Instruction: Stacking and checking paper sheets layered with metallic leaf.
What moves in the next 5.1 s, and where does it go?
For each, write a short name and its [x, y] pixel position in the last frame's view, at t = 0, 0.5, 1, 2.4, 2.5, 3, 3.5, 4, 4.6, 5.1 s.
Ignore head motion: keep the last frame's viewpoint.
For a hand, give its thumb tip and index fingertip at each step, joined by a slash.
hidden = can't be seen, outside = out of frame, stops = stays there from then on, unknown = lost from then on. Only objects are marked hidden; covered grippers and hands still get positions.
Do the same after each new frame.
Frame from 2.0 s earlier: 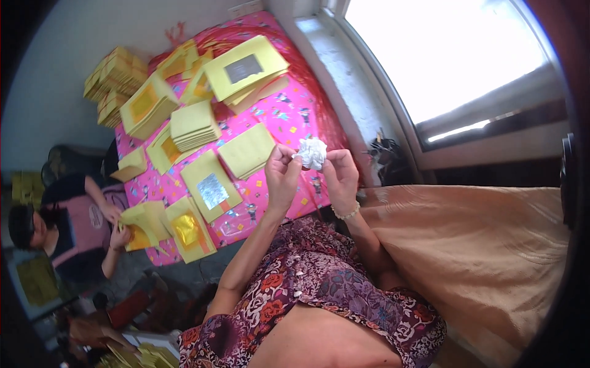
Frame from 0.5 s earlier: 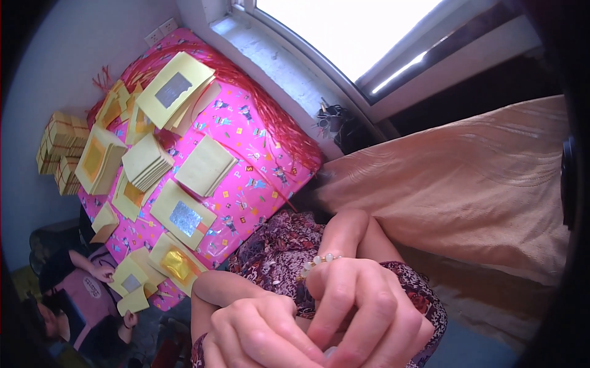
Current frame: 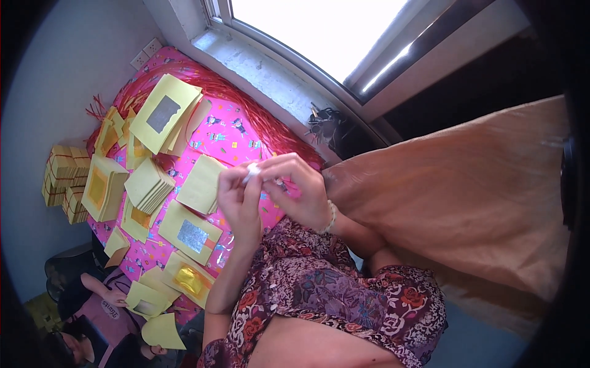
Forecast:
crumpled white tissue: [253, 171] [320, 142] [336, 135] hidden hidden hidden hidden hidden hidden hidden
left hand: [254, 178]/[245, 174] [316, 137]/[314, 131] [331, 129]/[332, 124] [227, 231]/[223, 223] [223, 236]/[219, 229] [220, 244]/[210, 238] [219, 244]/[207, 237] [218, 245]/[207, 240] [217, 245]/[206, 241] [204, 252]/[198, 247]
right hand: [268, 184]/[270, 173] [334, 138]/[342, 137] [341, 137]/[345, 137] [215, 192]/[206, 181] [213, 191]/[204, 178] [213, 189]/[210, 177] [217, 214]/[209, 208] [225, 231]/[219, 226] [220, 230]/[219, 225] [213, 228]/[213, 222]

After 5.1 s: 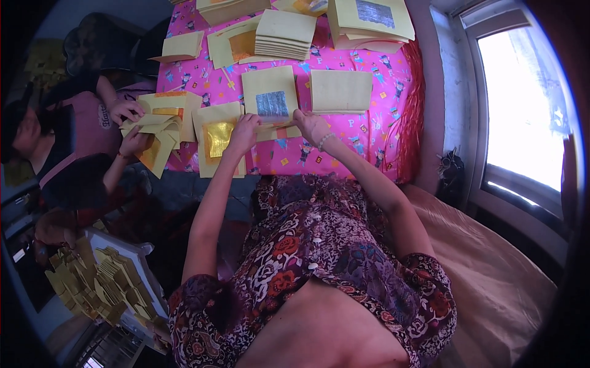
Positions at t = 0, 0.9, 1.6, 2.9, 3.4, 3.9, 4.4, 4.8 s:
folded set of yellow silver-leaf sheets: [271, 100] [266, 89] [270, 87] [270, 85] [271, 83] [266, 82] [269, 81] [271, 82]
left hand: [260, 130]/[261, 122] [252, 103]/[248, 100] [255, 100]/[245, 99] [262, 102]/[259, 94] [275, 100]/[265, 93] [268, 103]/[262, 97] [272, 103]/[263, 97] [267, 108]/[263, 98]
right hand: [294, 124]/[298, 120] [288, 94]/[295, 91] [286, 94]/[299, 93] [288, 92]/[302, 89] [289, 88]/[303, 84] [276, 100]/[280, 91] [279, 105]/[282, 102] [280, 105]/[282, 101]

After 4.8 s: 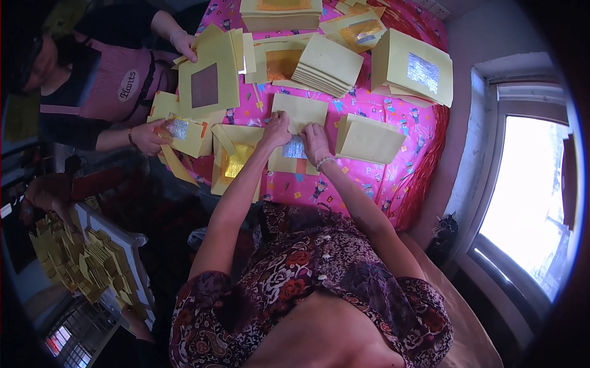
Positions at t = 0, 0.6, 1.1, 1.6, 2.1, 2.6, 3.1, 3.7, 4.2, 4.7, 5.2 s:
folded set of yellow silver-leaf sheets: [301, 113] [298, 113] [297, 115] [336, 159] [366, 136] [364, 139] [376, 139] stops
bunch of yellow silver-leaf sheets: [205, 85] [205, 85] [205, 85] [205, 85] [205, 85] [205, 85] [205, 85] [224, 104] [233, 128] [235, 150] [230, 146]
torn yellow silver-leaf scraps: [242, 52] [242, 52] [242, 52] [242, 52] [242, 52] [242, 52] [242, 52] [242, 52] [242, 52] [242, 52] [243, 102]
left hand: [288, 132]/[285, 120] [291, 130]/[290, 136] [282, 126]/[281, 123] [310, 172]/[310, 160] [341, 137]/[335, 133] [341, 144]/[335, 135] [226, 95]/[239, 89] [242, 111]/[244, 108] [250, 144]/[251, 137] [252, 174]/[261, 161] [249, 177]/[254, 167]
right hand: [303, 134]/[305, 131] [299, 132]/[300, 128] [298, 137]/[303, 132] [353, 170]/[363, 157] [380, 145]/[391, 140] [375, 150]/[389, 145] [386, 137]/[398, 128] [337, 140]/[340, 128] [292, 126]/[305, 107] [286, 88]/[298, 67] [249, 101]/[260, 96]

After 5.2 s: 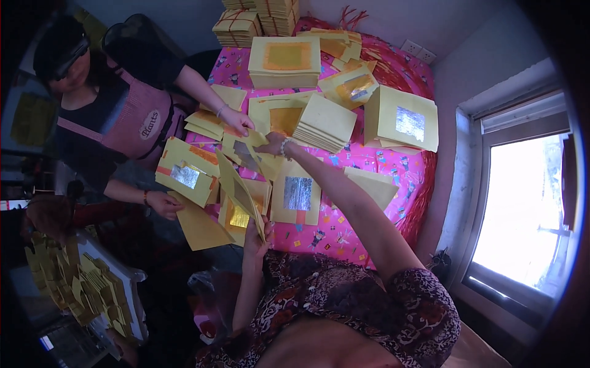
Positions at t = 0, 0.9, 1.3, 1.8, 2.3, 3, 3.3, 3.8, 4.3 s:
bunch of yellow silver-leaf sheets: [241, 194] [262, 180] [270, 181] [298, 195] [315, 220] [306, 228] [313, 236] [319, 229] [318, 234]
torn yellow silver-leaf scraps: [251, 154] [355, 64] [357, 57] [355, 60] [355, 60] hidden hidden hidden hidden
left hand: [254, 223]/[259, 214] [268, 210]/[273, 200] [277, 210]/[276, 197] [290, 215]/[291, 206] [299, 218]/[300, 204] [292, 228]/[294, 217] [292, 228]/[295, 217] [276, 216]/[281, 204] [296, 217]/[297, 205]
right hand: [256, 152]/[266, 148] [361, 73]/[357, 76] [365, 58]/[370, 67] [336, 174]/[334, 165] [336, 220]/[337, 209] [348, 226]/[344, 214] [338, 232]/[335, 218] [340, 211]/[336, 205] [338, 201]/[340, 189]

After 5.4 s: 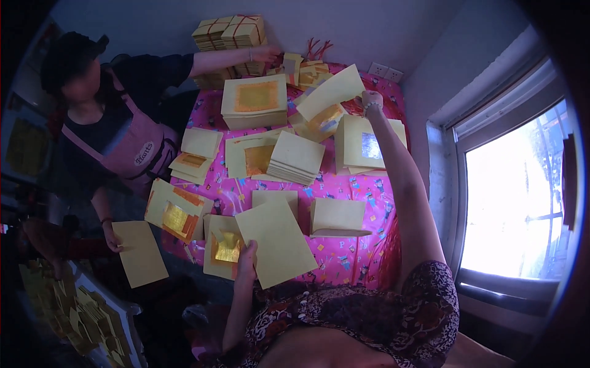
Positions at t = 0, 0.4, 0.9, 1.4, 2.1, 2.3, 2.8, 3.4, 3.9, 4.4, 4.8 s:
bunch of yellow silver-leaf sheets: [276, 242] [277, 237] [277, 245] [265, 268] [269, 262] [272, 263] [271, 265] [278, 258] [280, 252] stops
single yellow paper sheet: [330, 93] [313, 122] [313, 122] [313, 122] [313, 122] [313, 122] [313, 122] hidden hidden hidden hidden
left hand: [252, 242]/[255, 235] [251, 237]/[256, 231] [252, 245]/[256, 235] [236, 258]/[242, 246] [254, 256]/[255, 242] [254, 254]/[254, 239] [263, 258]/[260, 245] [280, 263]/[266, 248] [291, 265]/[288, 265] stops
right hand: [361, 90]/[359, 90] [354, 90]/[359, 89] [301, 237]/[303, 224] [291, 266]/[294, 260] [306, 273]/[304, 267] [308, 260]/[302, 252] [293, 264]/[284, 260] [286, 274]/[295, 248] [288, 281]/[300, 249] stops

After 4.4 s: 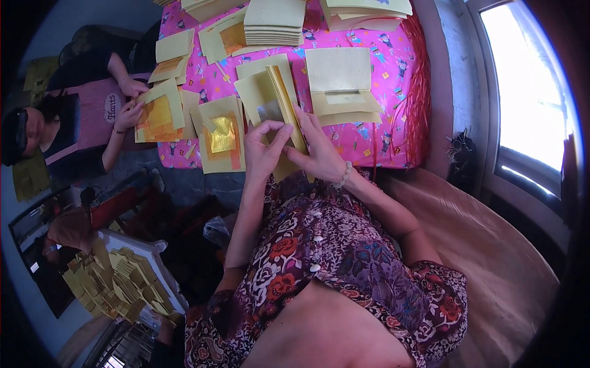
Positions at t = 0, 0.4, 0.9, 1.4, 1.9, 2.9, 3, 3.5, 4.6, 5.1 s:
bunch of yellow silver-leaf sheets: [274, 113] [274, 113] [275, 112] [273, 112] [272, 111] [271, 110] [271, 110] [270, 110] [289, 93] [415, 75]
left hand: [289, 127]/[288, 129] [289, 127]/[288, 128] [290, 127]/[289, 126] [290, 127]/[290, 127] [289, 124]/[289, 127] [291, 123]/[289, 125] [292, 123]/[290, 125] [291, 123]/[289, 125] [267, 104]/[236, 75] [290, 115]/[289, 96]
right hand: [289, 151]/[298, 104] [288, 150]/[297, 103] [288, 151]/[297, 103] [288, 149]/[295, 103] [299, 141]/[292, 110] [301, 139]/[288, 112] [302, 138]/[289, 112] [303, 137]/[289, 113] [329, 103]/[323, 86] [434, 82]/[432, 72]

